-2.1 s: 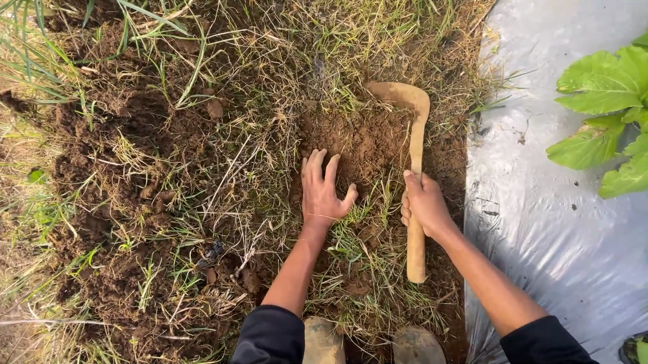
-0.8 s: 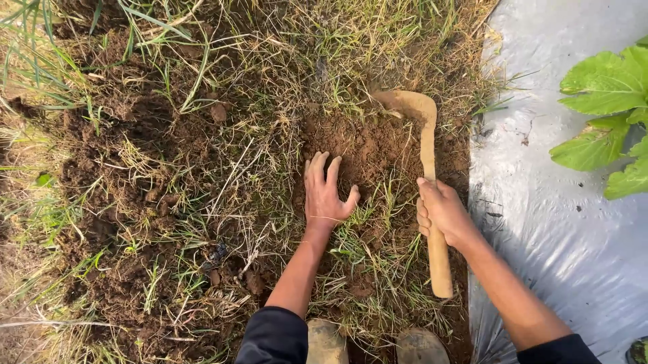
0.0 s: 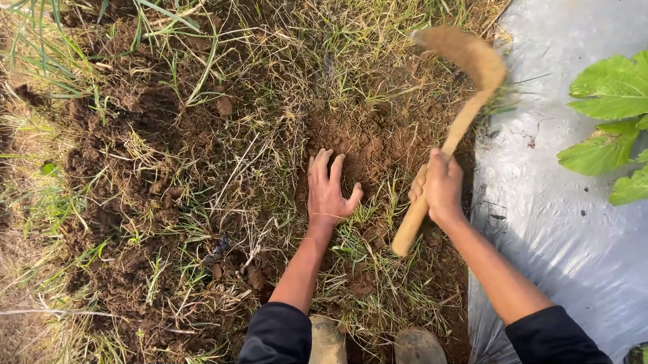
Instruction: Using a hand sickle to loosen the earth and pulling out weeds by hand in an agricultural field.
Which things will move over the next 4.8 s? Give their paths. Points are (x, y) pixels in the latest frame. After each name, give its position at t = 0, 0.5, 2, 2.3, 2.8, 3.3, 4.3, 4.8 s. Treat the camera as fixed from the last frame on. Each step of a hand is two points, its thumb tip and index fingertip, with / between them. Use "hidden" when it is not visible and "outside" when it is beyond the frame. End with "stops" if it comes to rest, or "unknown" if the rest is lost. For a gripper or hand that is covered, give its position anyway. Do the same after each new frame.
hand sickle with wooden handle: (457, 131) (468, 140) (446, 131) (432, 126) (417, 113) (416, 144) (476, 103) (425, 142)
left hand: (356, 184)/(342, 155) (356, 183)/(345, 155) (368, 191)/(357, 161) (370, 190)/(356, 160) (370, 190)/(356, 159) (371, 189)/(357, 158) (369, 187)/(347, 149) (369, 188)/(347, 149)
right hand: (434, 151)/(422, 165) (449, 163)/(436, 184) (438, 154)/(426, 166) (423, 149)/(414, 159) (409, 134)/(401, 147) (415, 169)/(411, 184) (452, 124)/(439, 135) (421, 167)/(415, 182)

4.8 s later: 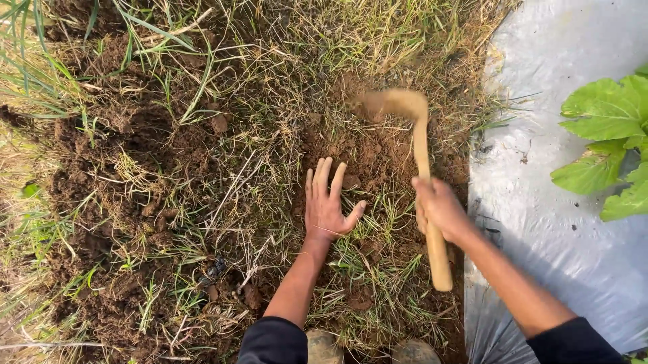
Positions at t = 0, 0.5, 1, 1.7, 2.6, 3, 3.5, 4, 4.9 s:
hand sickle with wooden handle: (421, 157) (397, 174) (476, 125) (424, 183) (404, 182) (457, 156) (429, 164) (389, 136) (385, 144)
left hand: (366, 202)/(344, 164) (364, 200)/(337, 162) (364, 200)/(344, 166) (365, 200)/(336, 162) (359, 199)/(325, 163) (361, 198)/(346, 171) stops
right hand: (418, 182)/(412, 197) (399, 200)/(394, 210) (454, 146)/(442, 164) (420, 204)/(416, 220) (410, 211)/(405, 223) (441, 183)/(429, 191) (423, 187)/(414, 202) (384, 157)/(377, 172) (381, 166)/(376, 186)

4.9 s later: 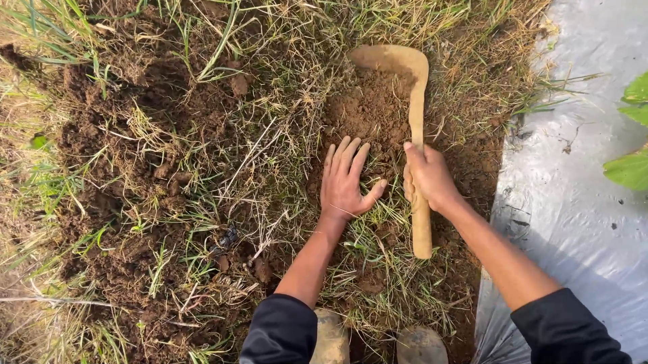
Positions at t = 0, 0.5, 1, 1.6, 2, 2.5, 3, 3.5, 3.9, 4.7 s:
hand sickle with wooden handle: (416, 121) (412, 122) (408, 118) (417, 168) (477, 165) (485, 142) (474, 189) (485, 178) (438, 229) outside
green grass weed tuft: (533, 106) (533, 106) (533, 106) (533, 106) (533, 106) (533, 106) (533, 106) (533, 106) (533, 106) (548, 102)
left hand: (388, 181)/(368, 144) (387, 182)/(369, 146) (385, 182)/(367, 146) (354, 173)/(331, 141) (358, 114)/(339, 89) (373, 186)/(360, 196) (391, 199)/(378, 170) (394, 223)/(389, 212) (376, 194)/(368, 173) (536, 150)/(560, 126)
right hand: (409, 145)/(401, 166) (406, 146)/(398, 165) (402, 140)/(397, 159) (425, 198)/(418, 213) (467, 194)/(456, 203) (470, 164)/(455, 179) (469, 215)/(457, 226) (471, 201)/(459, 224) (444, 260)/(433, 267) outside

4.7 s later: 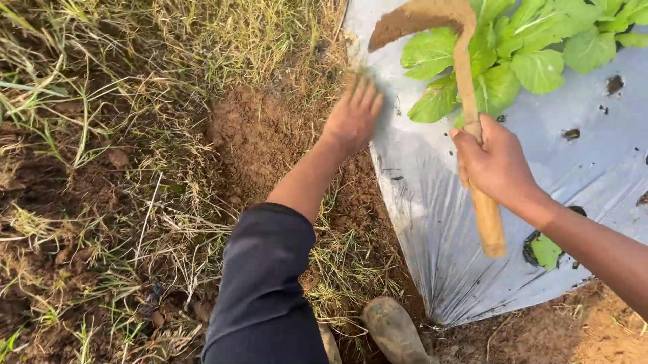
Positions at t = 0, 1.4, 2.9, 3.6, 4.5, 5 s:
hand sickle with wooden handle: (467, 93) (415, 139) (380, 141) (413, 141) (405, 156) (384, 163)
green grass weed tuft: (367, 83) (347, 97) (341, 102) (341, 102) (335, 118) (278, 127)
left hand: (372, 118)/(380, 96) (336, 106)/(333, 118) (331, 113)/(326, 126) (332, 114)/(326, 127) (327, 130)/(320, 141) (275, 145)/(272, 145)
right hand: (458, 131)/(463, 149) (382, 167)/(377, 168) (364, 167)/(361, 175) (385, 159)/(378, 164) (377, 183)/(369, 187) (364, 185)/(358, 194)

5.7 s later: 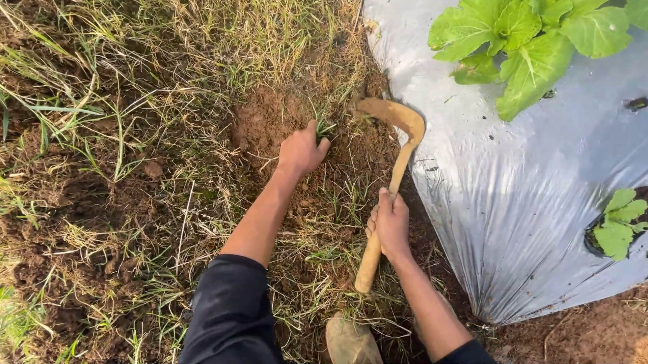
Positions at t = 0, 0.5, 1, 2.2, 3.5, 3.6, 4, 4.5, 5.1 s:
hand sickle with wooden handle: (399, 170) (395, 183) (409, 172) (403, 160) (400, 184) (402, 164) (440, 146) (459, 60) (403, 107)
green grass weed tuft: (322, 126) (332, 129) (336, 140) (344, 161) (338, 168) (344, 166) (340, 163) stops
left hand: (329, 146)/(318, 132) (327, 138)/(324, 135) (331, 152)/(320, 152) (333, 155)/(334, 149) (319, 160)/(313, 167) (332, 167)/(323, 175) (374, 133)/(376, 115) (355, 72)/(350, 67) (360, 90)/(354, 91)
right hand: (384, 190)/(375, 201) (385, 205)/(375, 218) (394, 193)/(383, 203) (388, 178)/(381, 191) (386, 206)/(381, 220) (386, 180)/(382, 194) (418, 167)/(413, 180) (423, 100)/(415, 102) (390, 142)/(387, 143)

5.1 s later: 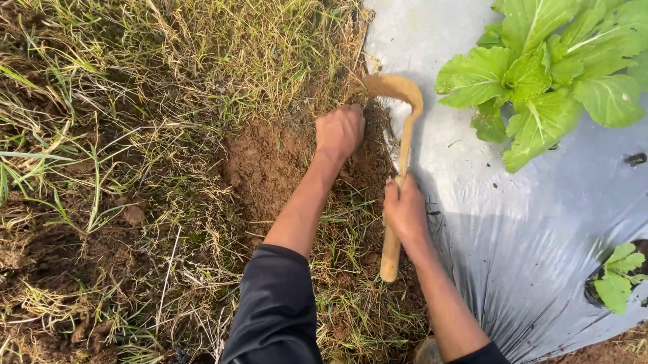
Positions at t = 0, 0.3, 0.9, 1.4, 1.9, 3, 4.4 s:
hand sickle with wooden handle: (406, 150) (423, 142) (410, 131) (427, 142) (407, 153) (422, 179) (405, 169)
left hand: (359, 125)/(352, 125) (339, 129)/(337, 135) (328, 136)/(319, 117) (354, 102)/(338, 101) (342, 115)/(339, 116) (329, 127)/(329, 123) (315, 126)/(312, 119)
right hand: (392, 185)/(388, 186) (402, 178)/(395, 182) (392, 159)/(384, 165) (409, 165)/(397, 172) (397, 180)/(391, 194) (404, 204)/(395, 214) (387, 191)/(379, 199)

